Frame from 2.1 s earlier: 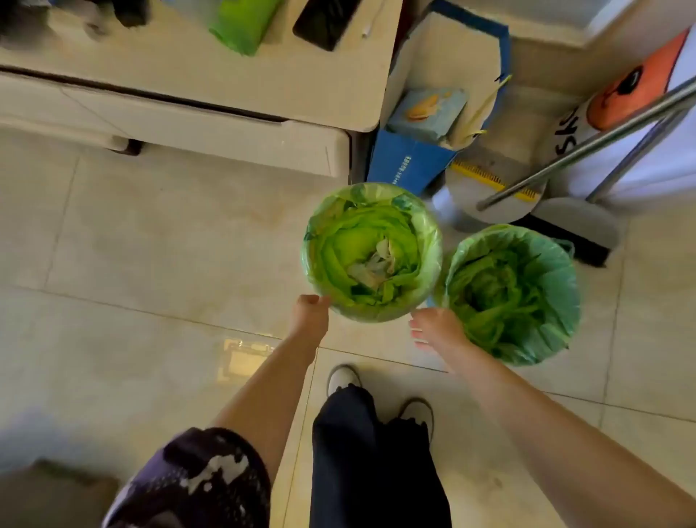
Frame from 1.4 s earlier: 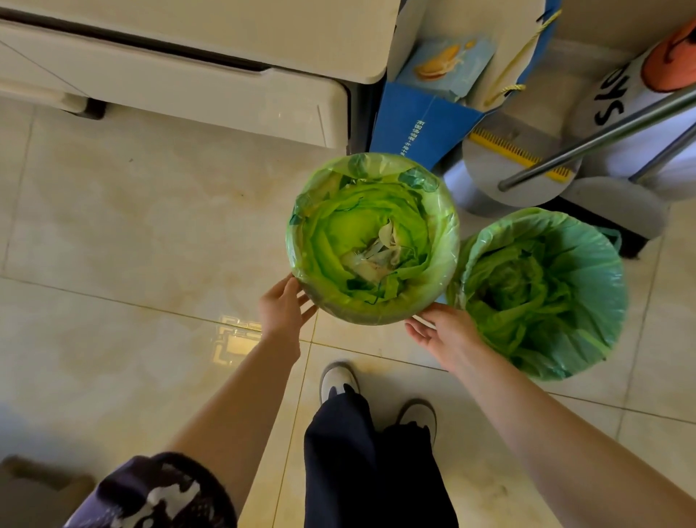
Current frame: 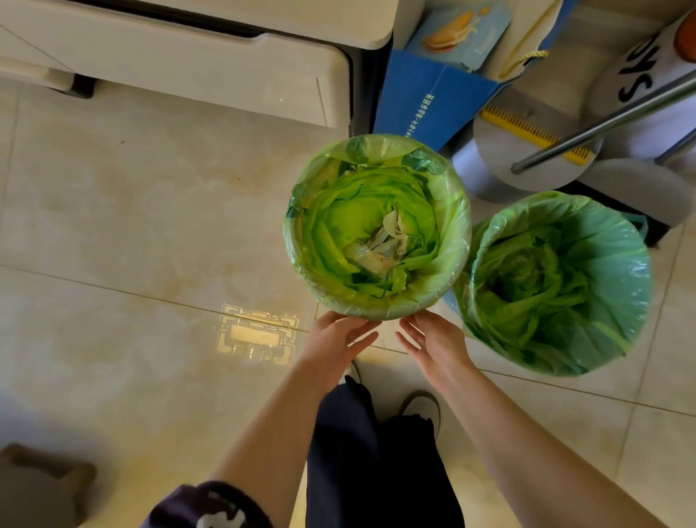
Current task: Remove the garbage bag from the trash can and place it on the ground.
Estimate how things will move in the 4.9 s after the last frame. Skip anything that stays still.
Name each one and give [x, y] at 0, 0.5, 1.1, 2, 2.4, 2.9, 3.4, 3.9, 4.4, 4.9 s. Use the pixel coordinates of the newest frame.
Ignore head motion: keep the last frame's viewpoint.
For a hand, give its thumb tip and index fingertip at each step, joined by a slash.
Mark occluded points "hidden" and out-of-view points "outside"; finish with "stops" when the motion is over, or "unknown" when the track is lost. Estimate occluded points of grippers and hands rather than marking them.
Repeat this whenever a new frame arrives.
green drawstring garbage bag: [377, 229] [392, 222] [394, 221] [393, 228] [392, 228] [385, 229] [386, 227] [386, 225] [331, 237] [330, 244]
beige slotted trash can with brown rim: [377, 229] [392, 222] [394, 220] [393, 227] [392, 227] [385, 228] [387, 226] [372, 232] [331, 236] [332, 247]
left hand: [362, 323]/[367, 310] [354, 304]/[356, 305] [359, 305]/[366, 303] [363, 310]/[375, 312] [379, 316]/[383, 323] [358, 314]/[365, 320] [336, 302]/[343, 309] [362, 299]/[360, 314] [324, 307]/[333, 324] [345, 324]/[344, 337]
right hand: [410, 314]/[407, 312] [400, 320]/[392, 315] [387, 314]/[385, 316] [382, 324]/[384, 327] [398, 306]/[397, 328] [392, 299]/[396, 325] [410, 305]/[402, 319] [422, 302]/[409, 315] [402, 280]/[391, 305] [385, 300]/[382, 319]

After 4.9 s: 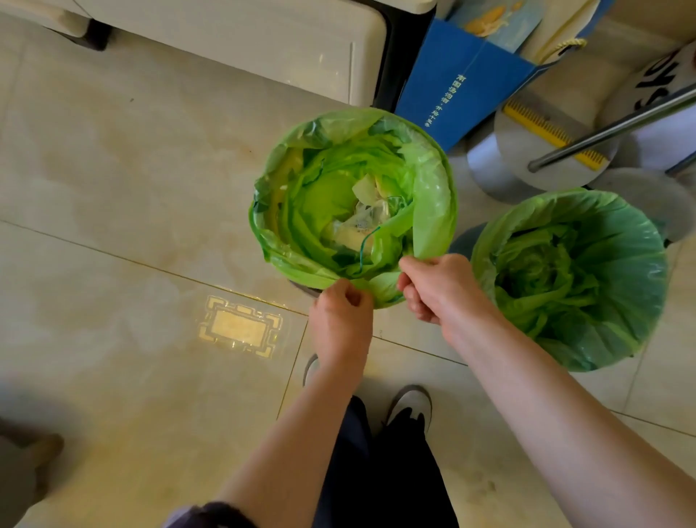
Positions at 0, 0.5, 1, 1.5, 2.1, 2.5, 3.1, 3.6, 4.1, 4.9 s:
green drawstring garbage bag: [353, 207] [406, 197] [406, 188] [379, 213] [384, 207] [377, 246] [400, 215] [529, 223] [460, 295] [430, 310]
beige slotted trash can with brown rim: [353, 212] [418, 192] [208, 335] stops
left hand: [356, 296]/[355, 309] [336, 265]/[313, 252] [327, 209]/[328, 205] [255, 243]/[258, 230] [286, 139]/[287, 136] [235, 206]/[235, 201] [277, 198]/[305, 169] [258, 210]/[280, 179] [309, 278]/[316, 274] [224, 233]/[245, 249]
right hand: [404, 271]/[402, 288] [460, 240]/[485, 249] [464, 208]/[488, 183] [456, 295]/[467, 269] [466, 173]/[461, 155] [507, 240]/[530, 207] [518, 196]/[494, 199] outside [670, 262]/[617, 249] unknown

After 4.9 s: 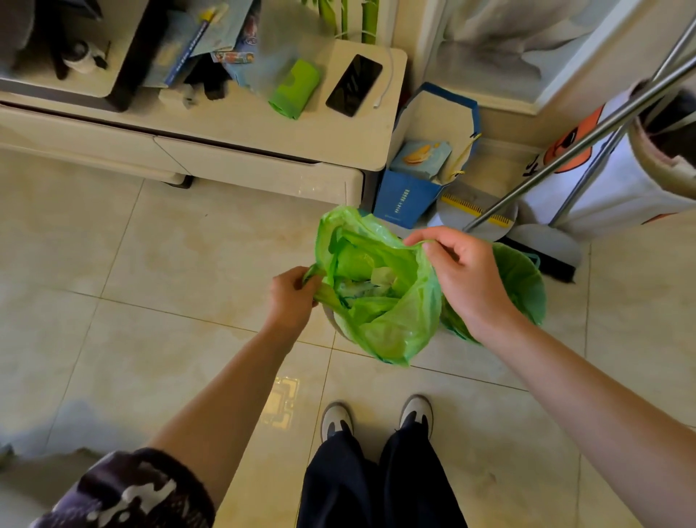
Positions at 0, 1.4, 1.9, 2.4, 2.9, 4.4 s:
green drawstring garbage bag: [376, 283] [360, 254] [369, 244] [391, 259] [399, 335] [361, 326]
left hand: [315, 276]/[324, 279] [281, 257]/[283, 255] [319, 281]/[327, 259] [319, 267]/[315, 273] [290, 346]/[294, 350] [295, 329]/[292, 320]
right hand: [431, 243]/[406, 244] [452, 204]/[432, 206] [406, 161]/[386, 148] [487, 193]/[471, 191] [554, 277]/[540, 305] [439, 308]/[438, 300]

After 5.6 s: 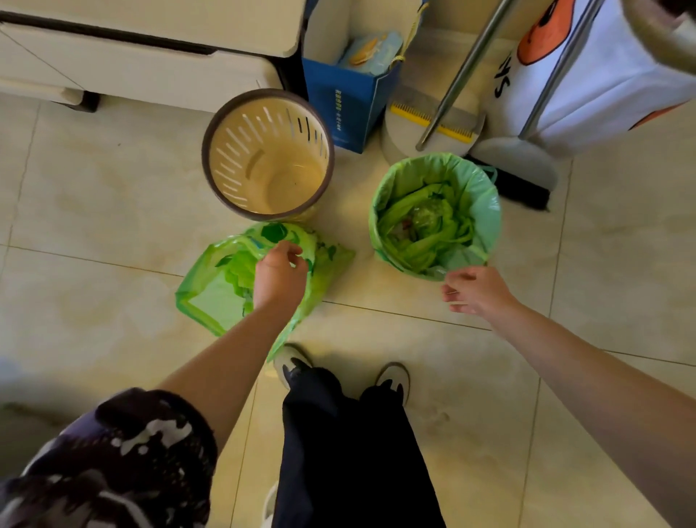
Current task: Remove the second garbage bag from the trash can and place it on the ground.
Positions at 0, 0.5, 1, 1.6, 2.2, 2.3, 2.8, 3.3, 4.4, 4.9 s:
green drawstring garbage bag: [435, 216] [435, 216] [440, 214] [446, 202] [434, 214] [436, 213] [462, 200] [519, 174] [401, 349] [384, 360]
left hand: [296, 258]/[300, 250] [371, 253]/[373, 260] [383, 259]/[388, 255] [394, 205]/[395, 196] [376, 237]/[367, 238] [385, 234]/[369, 234] [399, 220]/[401, 206] [384, 184]/[400, 176] [235, 353]/[249, 352] [293, 369]/[297, 370]
right hand: [447, 278]/[444, 279] [457, 272]/[460, 272] [472, 268]/[470, 264] [498, 208]/[495, 198] [488, 255]/[508, 240] [478, 226]/[502, 212] [522, 172]/[513, 175] [671, 141]/[676, 156] [569, 360]/[561, 390] [461, 357]/[454, 374]

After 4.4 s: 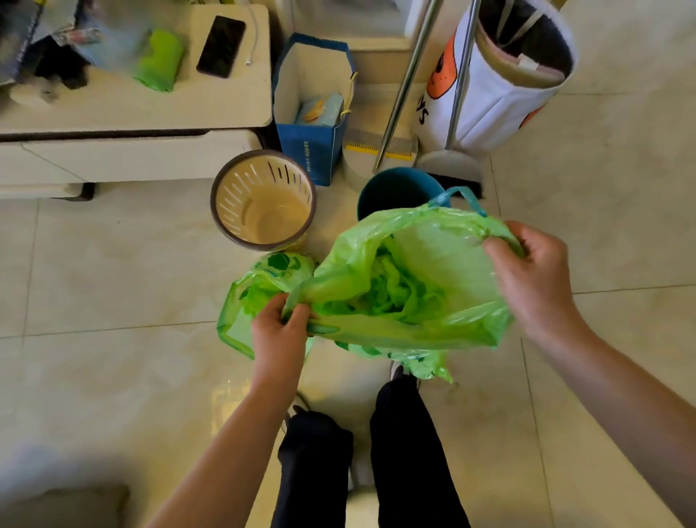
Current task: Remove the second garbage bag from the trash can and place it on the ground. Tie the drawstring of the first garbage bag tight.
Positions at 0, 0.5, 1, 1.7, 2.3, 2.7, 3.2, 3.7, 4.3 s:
green drawstring garbage bag: [257, 296] [257, 296] [257, 296] [257, 296] [277, 311] [282, 314] [285, 316] [278, 307] [263, 285]
green drawstring garbage bag: [405, 285] [394, 313] [388, 311] [375, 321] [366, 339] stops
left hand: [303, 309]/[314, 302] [333, 330]/[337, 329] [338, 342]/[342, 331] [331, 352]/[332, 336] [250, 368]/[258, 364] [273, 375]/[265, 376] [282, 371]/[283, 372] [250, 362]/[253, 361] [217, 316]/[227, 314]
right hand: [487, 242]/[489, 259] [441, 279]/[440, 291] [433, 294]/[429, 298] [397, 288]/[392, 279] [286, 279]/[285, 276] [267, 274]/[277, 267] [269, 275]/[266, 271] [268, 266]/[271, 263] [258, 239]/[258, 240]

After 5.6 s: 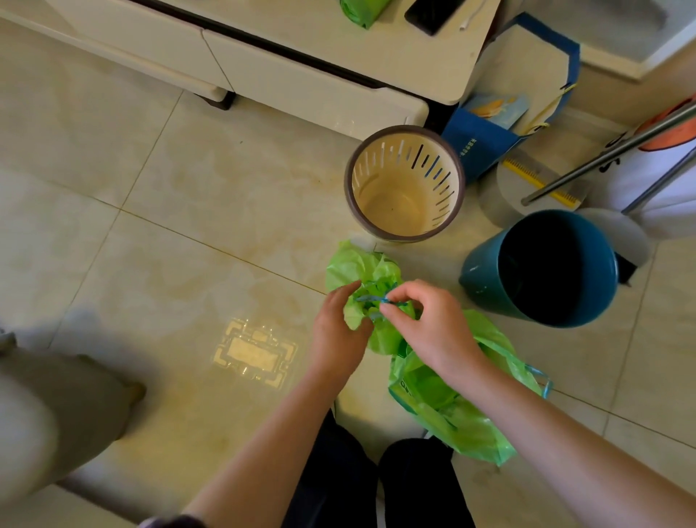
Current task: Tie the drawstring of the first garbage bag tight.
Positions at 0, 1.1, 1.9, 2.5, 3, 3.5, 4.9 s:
green drawstring garbage bag: [368, 292] [365, 309] [384, 290] [380, 305] stops
left hand: [367, 317]/[363, 282] [375, 313]/[374, 291] [378, 291]/[385, 292] [371, 291]/[377, 307] [392, 297]/[384, 316] [382, 281]/[386, 286] [371, 261]/[367, 262]
right hand: [383, 301]/[385, 300] [412, 268]/[412, 285] [429, 285]/[421, 263] [400, 294]/[397, 295] [383, 290]/[384, 282] [400, 277]/[393, 279] [375, 266]/[373, 267]

